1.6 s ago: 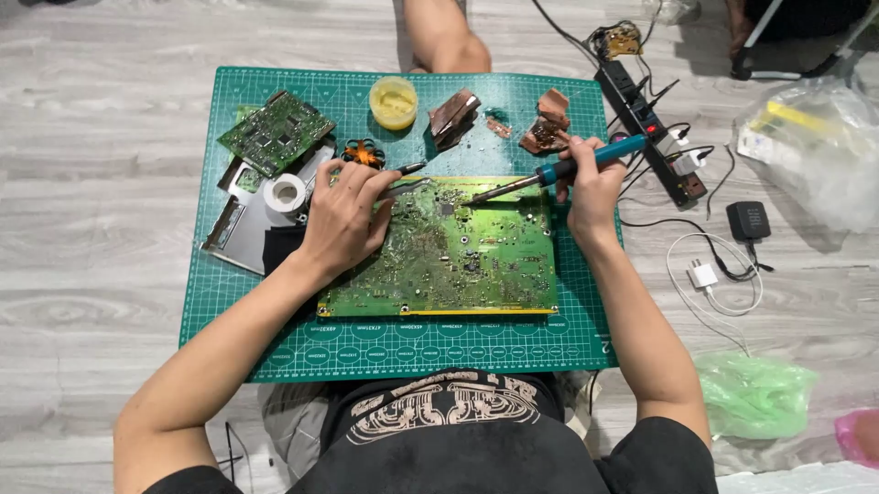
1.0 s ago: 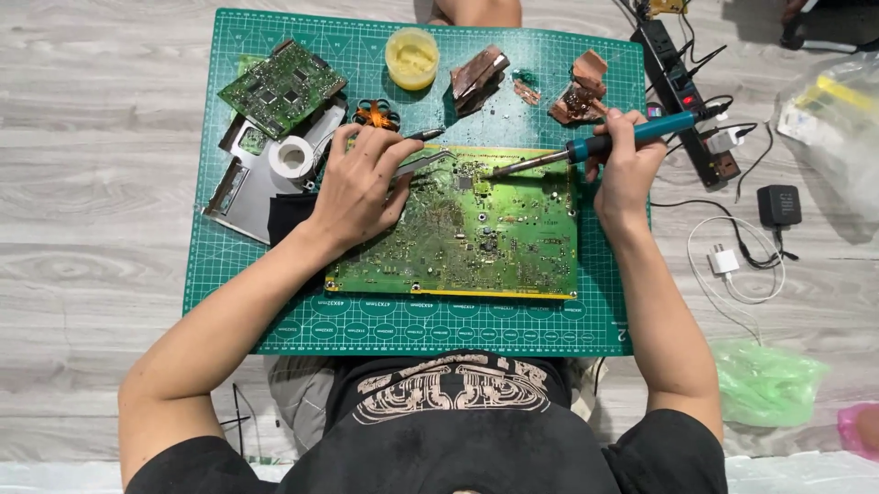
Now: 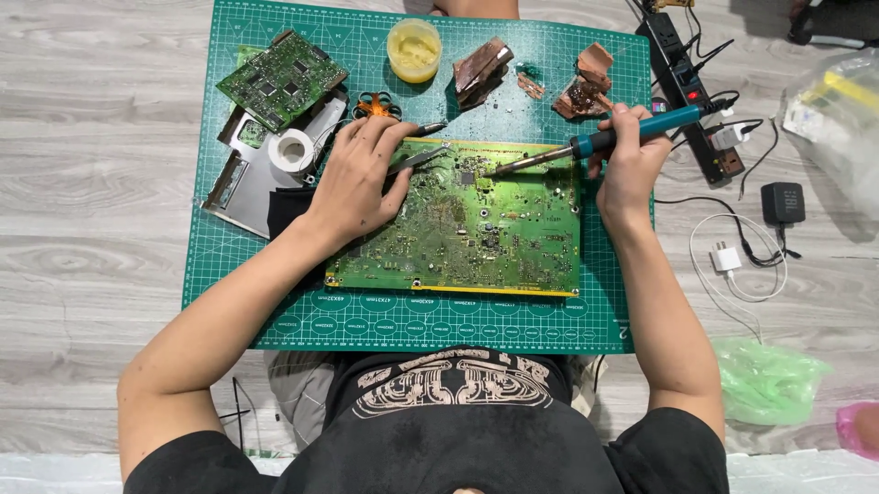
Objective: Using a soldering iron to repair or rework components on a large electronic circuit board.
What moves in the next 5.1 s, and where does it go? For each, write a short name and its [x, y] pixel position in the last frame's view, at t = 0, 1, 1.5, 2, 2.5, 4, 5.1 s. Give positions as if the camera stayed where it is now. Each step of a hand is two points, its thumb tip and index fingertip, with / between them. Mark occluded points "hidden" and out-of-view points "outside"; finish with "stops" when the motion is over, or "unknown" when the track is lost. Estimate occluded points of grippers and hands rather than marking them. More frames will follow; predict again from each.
left hand: [408, 166]/[419, 122] [406, 168]/[417, 123] [407, 164]/[420, 131] [406, 161]/[424, 134] [406, 161]/[424, 135] [410, 162]/[423, 133] [411, 154]/[418, 147]

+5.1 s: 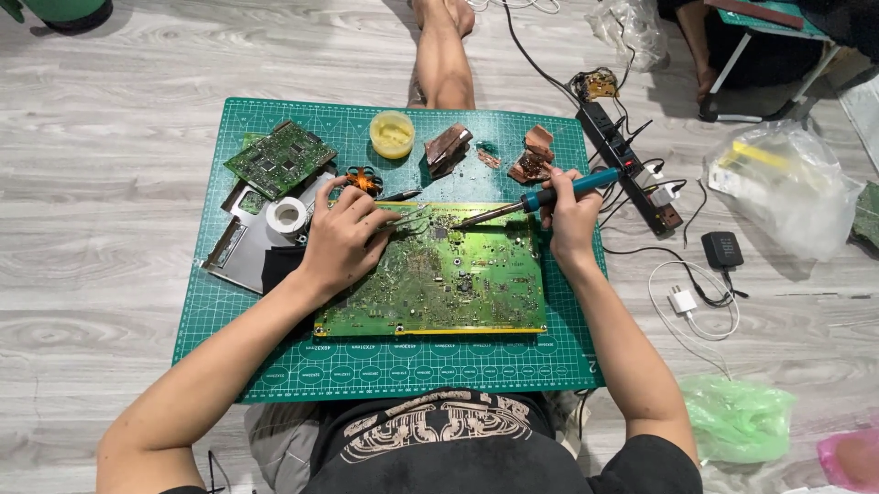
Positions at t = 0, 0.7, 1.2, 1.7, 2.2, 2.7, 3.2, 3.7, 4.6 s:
teal-handled soldering iron: [536, 200] [536, 200] [539, 201] [540, 202] [542, 202] [603, 176] [700, 60] [701, 25] [540, 207]
curved metal tweezers: [400, 220] [396, 225] [398, 223] [398, 219] [387, 214] [382, 202] [382, 204] [383, 203] [383, 194]
left hand: [392, 221]/[397, 215] [395, 222]/[396, 216] [401, 224]/[396, 217] [402, 223]/[395, 215] [397, 215]/[391, 206] [388, 207]/[380, 201] [384, 213]/[378, 201] [384, 214]/[380, 202] [373, 198]/[372, 193]
right hand: [559, 170]/[549, 189] [559, 170]/[551, 189] [562, 172]/[551, 190] [562, 169]/[562, 180] [564, 170]/[571, 173] [645, 159]/[646, 146] [776, 15]/[821, 5] outside [559, 181]/[552, 196]

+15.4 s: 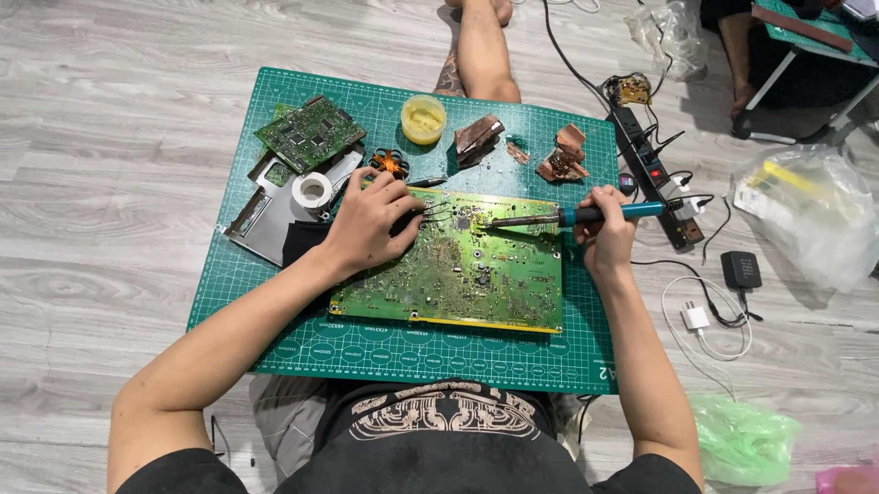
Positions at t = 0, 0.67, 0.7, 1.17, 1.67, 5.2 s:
left hand: [422, 213]/[422, 208] [421, 213]/[421, 207] [421, 212]/[420, 207] [420, 199]/[419, 200] [420, 195]/[412, 201] unknown

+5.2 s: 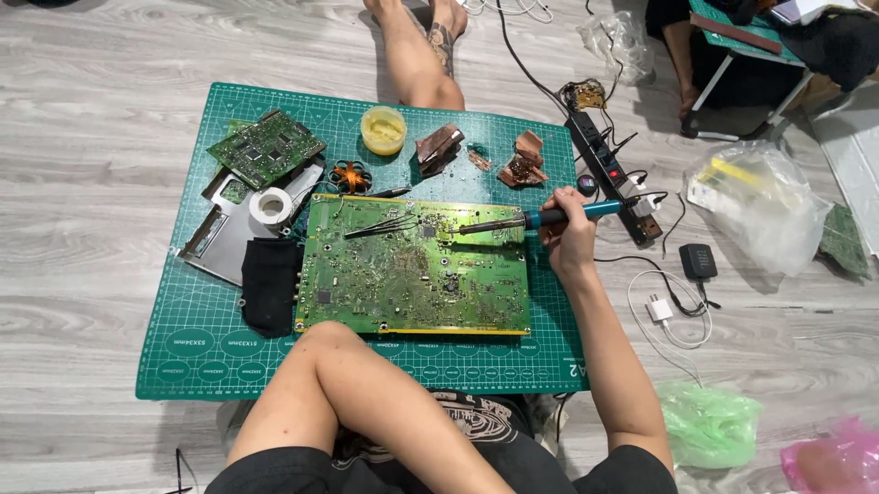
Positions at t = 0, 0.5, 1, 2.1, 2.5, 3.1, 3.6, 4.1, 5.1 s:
curved metal tweezers: [379, 228] [379, 228] [379, 228] [388, 225] [391, 228] [394, 229] [394, 232] [394, 235] [396, 240]

